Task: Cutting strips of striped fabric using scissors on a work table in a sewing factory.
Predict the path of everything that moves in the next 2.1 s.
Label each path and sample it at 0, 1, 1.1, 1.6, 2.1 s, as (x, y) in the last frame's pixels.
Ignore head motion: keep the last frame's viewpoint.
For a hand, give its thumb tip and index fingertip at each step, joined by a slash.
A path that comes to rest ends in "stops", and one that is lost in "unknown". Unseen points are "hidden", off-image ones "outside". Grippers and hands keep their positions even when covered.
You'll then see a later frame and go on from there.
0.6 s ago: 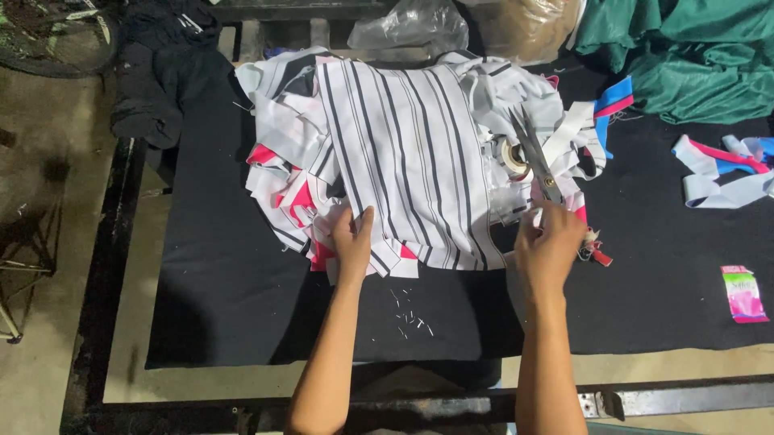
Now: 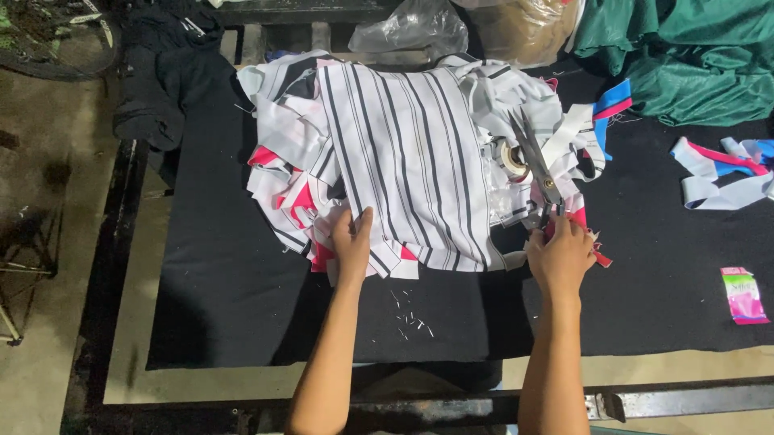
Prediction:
large metal scissors: (541, 175) (543, 185) (543, 185) (546, 182) (539, 203)
right hand: (536, 232)/(553, 219) (538, 248)/(559, 224) (538, 249)/(558, 228) (546, 242)/(564, 220) (518, 256)/(537, 219)

